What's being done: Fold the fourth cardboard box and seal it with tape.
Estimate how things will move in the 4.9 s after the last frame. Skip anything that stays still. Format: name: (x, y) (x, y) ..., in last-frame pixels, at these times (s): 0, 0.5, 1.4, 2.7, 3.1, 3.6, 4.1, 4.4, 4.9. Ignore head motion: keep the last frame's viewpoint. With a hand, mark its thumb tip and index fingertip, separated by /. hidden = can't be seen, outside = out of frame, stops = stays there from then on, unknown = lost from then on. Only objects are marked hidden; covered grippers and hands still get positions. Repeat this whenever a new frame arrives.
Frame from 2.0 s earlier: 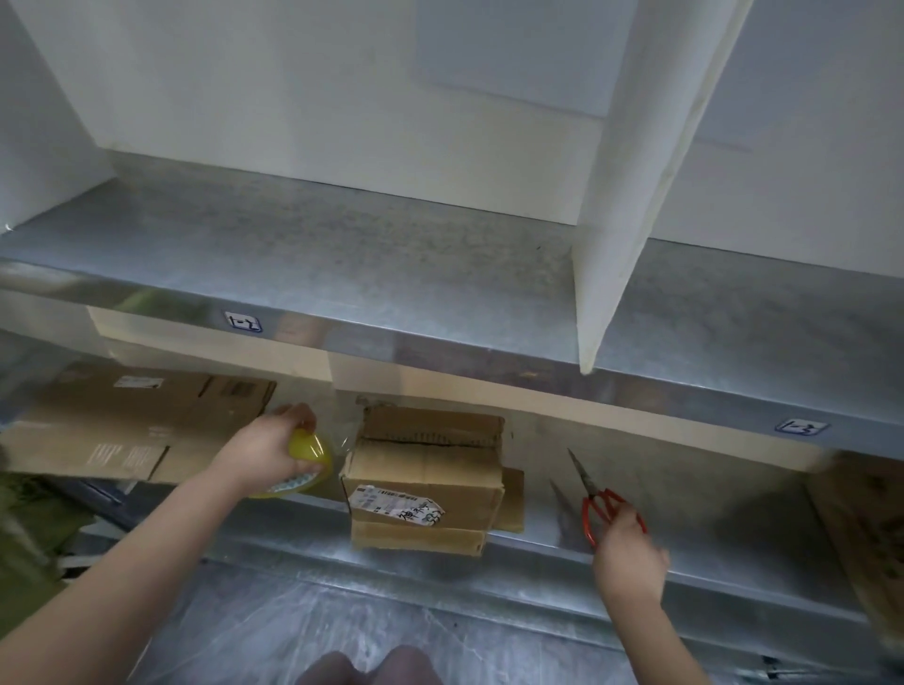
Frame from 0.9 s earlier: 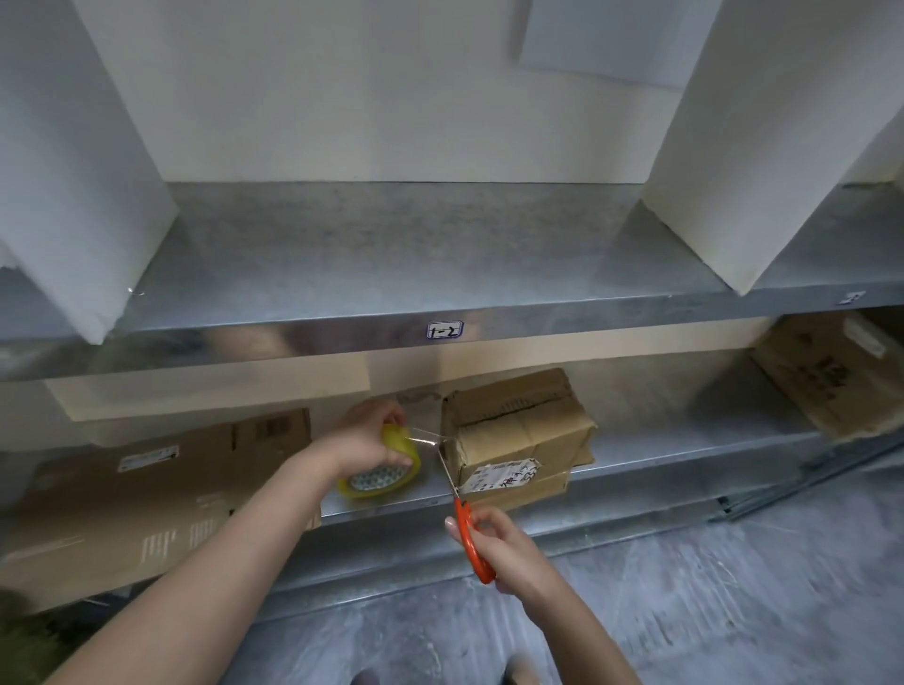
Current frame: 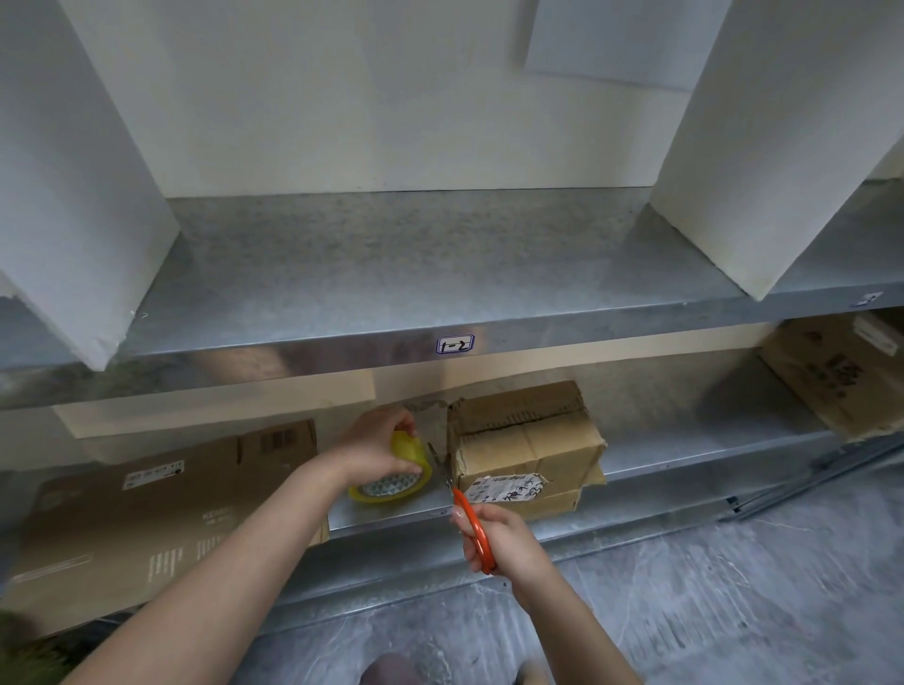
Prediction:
yellowish roll of clear tape: (393, 472) (392, 463) (391, 469) (408, 480) (420, 480) (418, 476) (399, 451) (355, 445) (382, 453)
red-handled scissors: (465, 508) (464, 503) (472, 518) (639, 426) (631, 425) stops
left hand: (423, 468)/(416, 432) (422, 463)/(416, 427) (423, 466)/(415, 430) (435, 465)/(414, 439) (450, 461)/(427, 435) (449, 462)/(426, 432) (428, 462)/(414, 431) (380, 462)/(369, 434) (402, 473)/(386, 438)
right hand: (451, 510)/(450, 521) (456, 497)/(452, 518) (446, 521)/(472, 506) (636, 440)/(648, 419) (639, 447)/(644, 417) (553, 434)/(560, 394) (547, 442)/(554, 403) (548, 442)/(556, 402) (463, 450)/(463, 408)

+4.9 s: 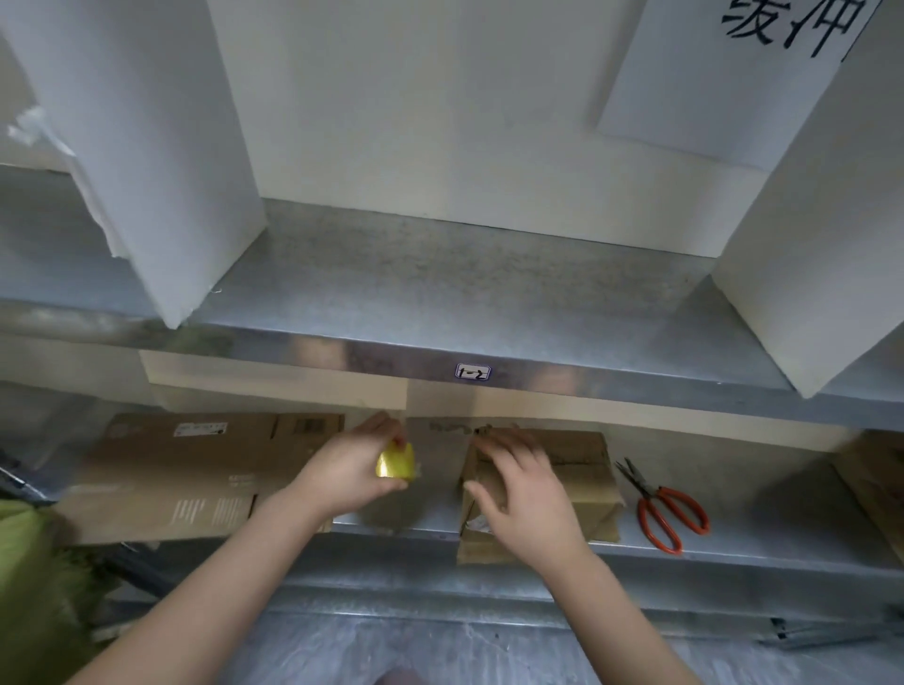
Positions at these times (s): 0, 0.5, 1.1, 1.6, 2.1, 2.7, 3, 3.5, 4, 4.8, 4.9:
yellowish roll of clear tape: (393, 462) (357, 482) (299, 440) (329, 461) (329, 456) (336, 465) stops
left hand: (406, 486)/(400, 448) (375, 506)/(373, 456) (329, 483)/(329, 428) (348, 507)/(356, 461) (362, 489)/(363, 452) (507, 489)/(494, 444) (499, 476)/(482, 437) (507, 476)/(499, 455) (518, 532)/(500, 457) (547, 531)/(529, 457) (553, 521)/(537, 454)
right hand: (469, 478)/(479, 437) (377, 483)/(384, 485) (356, 481)/(363, 489) (407, 487)/(410, 498) (375, 495)/(386, 468) (569, 493)/(567, 459) (590, 473)/(599, 442) (579, 471)/(569, 442) (571, 461)/(565, 435) (561, 535)/(570, 454) (561, 527)/(574, 451)

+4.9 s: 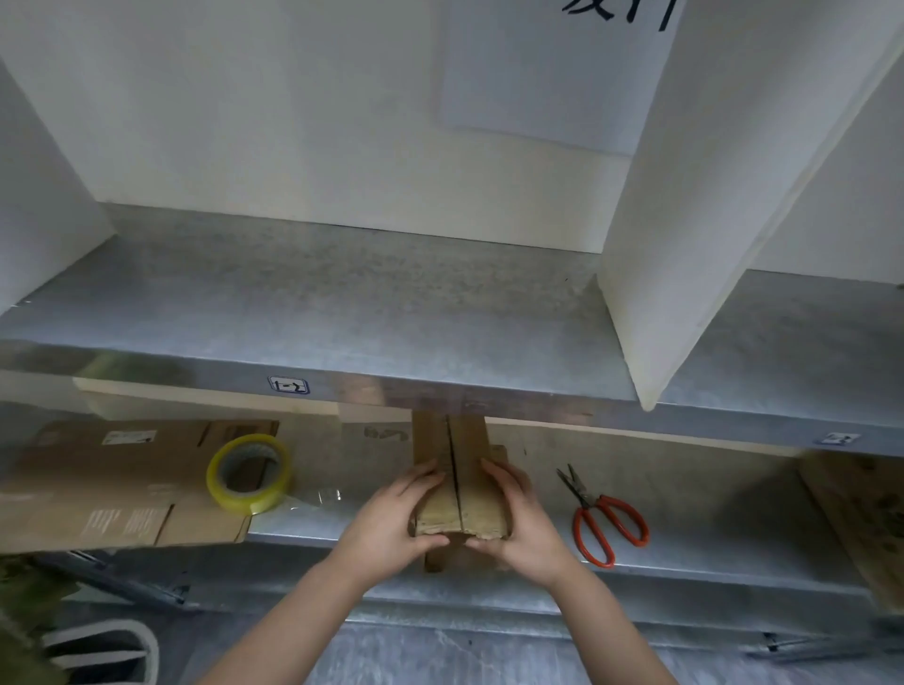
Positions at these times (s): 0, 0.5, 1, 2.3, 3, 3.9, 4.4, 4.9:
small brown cardboard box: (459, 489) (445, 475) (449, 490) stops
yellowish roll of clear tape: (250, 473) (250, 473) (244, 472) (251, 476) (236, 524) (348, 589) (360, 571) (376, 562)
left hand: (453, 534)/(446, 463) (406, 559)/(406, 473) (253, 520)/(262, 460) (238, 499)/(253, 475) (234, 548)/(253, 495) (382, 633)/(357, 578) (402, 575)/(379, 533) (416, 567)/(401, 501)
right hand: (460, 541)/(483, 460) (421, 545)/(424, 487) (314, 522)/(326, 479) (327, 495)/(331, 497) (320, 559)/(335, 540) (507, 557)/(520, 567) (501, 520)/(509, 527) (499, 524)/(509, 511)

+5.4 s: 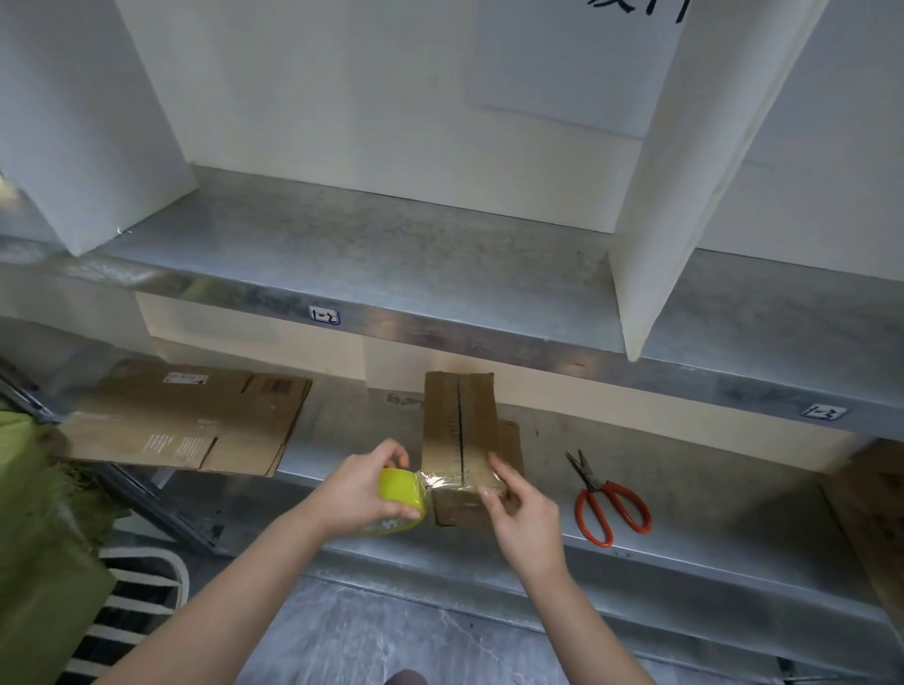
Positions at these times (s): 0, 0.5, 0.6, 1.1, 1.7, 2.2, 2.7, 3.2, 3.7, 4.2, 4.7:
yellowish roll of clear tape: (390, 501) (379, 505) (375, 503) (359, 490) (354, 514) (359, 511) (339, 507) (329, 515) (324, 513) (325, 512) (333, 513)
red-handled scissors: (602, 497) (602, 497) (602, 497) (602, 497) (598, 495) (593, 494) (565, 524) (386, 619) (380, 589) (383, 584) (392, 601)
left hand: (422, 518)/(408, 467) (399, 507)/(406, 463) (401, 502)/(406, 461) (376, 504)/(377, 463) (387, 522)/(374, 477) (392, 516)/(377, 470) (370, 516)/(365, 471) (358, 528)/(357, 480) (353, 525)/(354, 477) (354, 527)/(357, 478) (360, 526)/(361, 479)
right hand: (479, 487)/(489, 451) (479, 484)/(495, 454) (478, 484)/(495, 452) (473, 483)/(488, 451) (600, 516)/(609, 491) (617, 536)/(616, 507) (557, 549)/(572, 517) (347, 619)/(369, 627) (352, 579)/(355, 589) (361, 587)/(362, 600) (357, 597)/(385, 600)

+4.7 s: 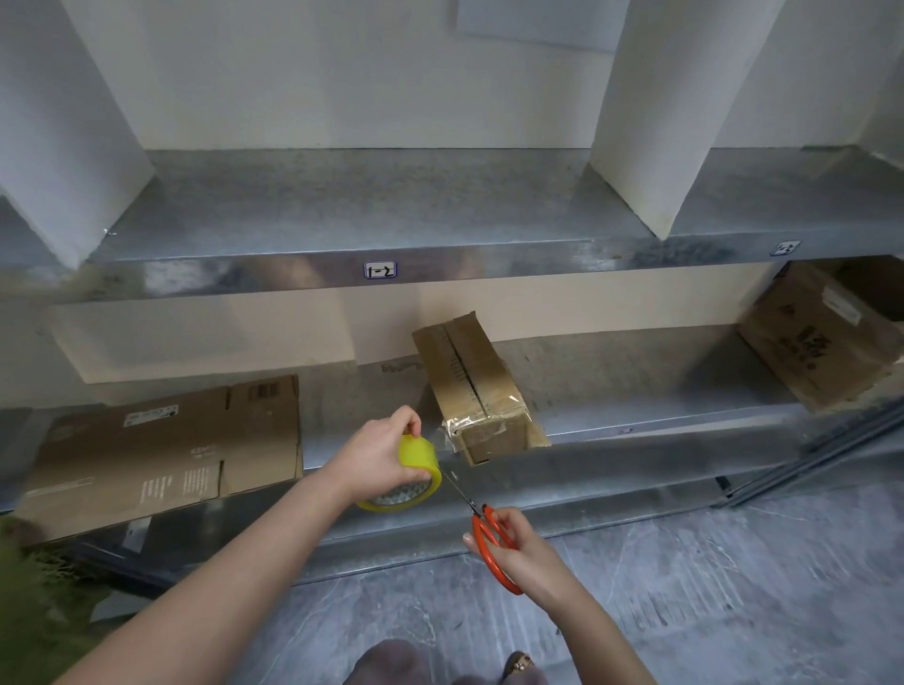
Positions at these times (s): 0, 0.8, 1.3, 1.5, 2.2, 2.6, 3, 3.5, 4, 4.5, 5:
yellowish roll of clear tape: (403, 475) (413, 465) (417, 455) (417, 458) (415, 464) (412, 456) (415, 445) (422, 447) (436, 456) (423, 454) (426, 443)
red-handled scissors: (484, 527) (616, 472) (576, 405) stops
left hand: (432, 476)/(416, 436) (440, 467)/(427, 432) (439, 463)/(427, 425) (439, 466)/(428, 432) (445, 462)/(435, 433) (432, 425)/(437, 428) (437, 421)/(438, 425) (442, 424)/(440, 428) (458, 424)/(456, 429) (446, 430)/(447, 427) (449, 445)/(444, 424)
right hand: (461, 532)/(479, 528) (605, 475)/(616, 453) (579, 413)/(594, 399) (586, 406)/(588, 389) (473, 455)/(461, 409) (483, 448)/(465, 409) (475, 449)/(471, 406) (485, 436)/(484, 398) (489, 446)/(486, 397) (494, 446)/(485, 396) (495, 441)/(484, 395)

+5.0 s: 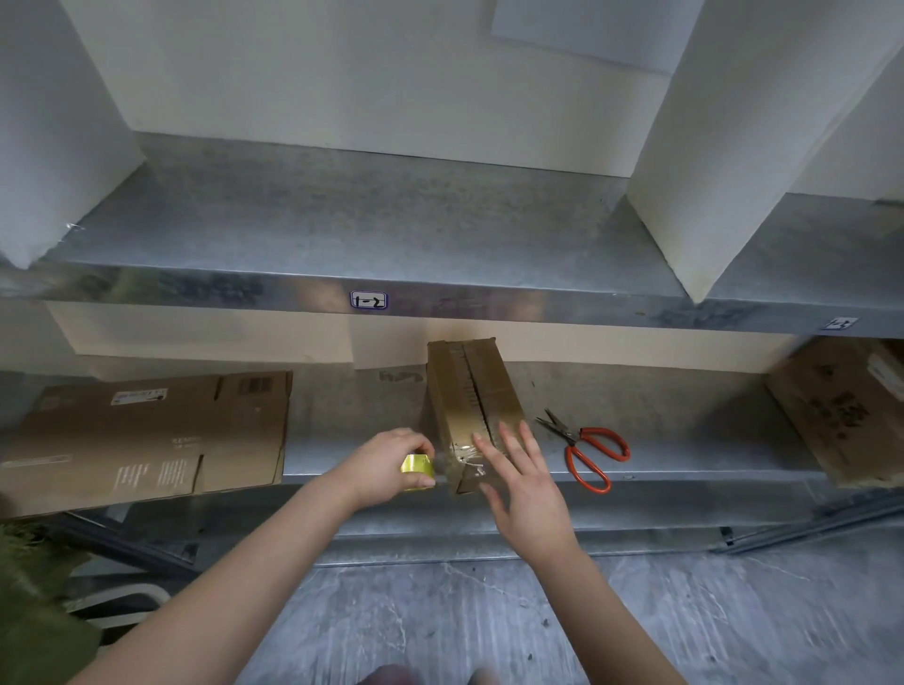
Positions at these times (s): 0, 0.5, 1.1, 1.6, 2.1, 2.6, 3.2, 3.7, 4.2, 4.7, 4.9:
yellowish roll of clear tape: (410, 470) (416, 478) (415, 469) (417, 470) (410, 473) (373, 450) (392, 430) (398, 468) (347, 464) (298, 406) (311, 405)
left hand: (433, 477)/(432, 451) (430, 498)/(433, 453) (434, 494)/(425, 452) (434, 488)/(425, 454) (421, 450)/(420, 453) (384, 431)/(380, 434) (398, 419)/(397, 420) (404, 454)/(406, 451) (369, 496)/(359, 456) (332, 441)/(330, 394) (344, 442)/(346, 402)
right hand: (483, 479)/(478, 429) (486, 478)/(480, 429) (488, 480)/(480, 429) (488, 479)/(482, 427) (486, 479)/(479, 428) (487, 488)/(484, 426) (479, 446)/(476, 417) (410, 468)/(416, 460) (391, 450)/(397, 458) (364, 432)/(368, 444) (377, 433)/(378, 435)

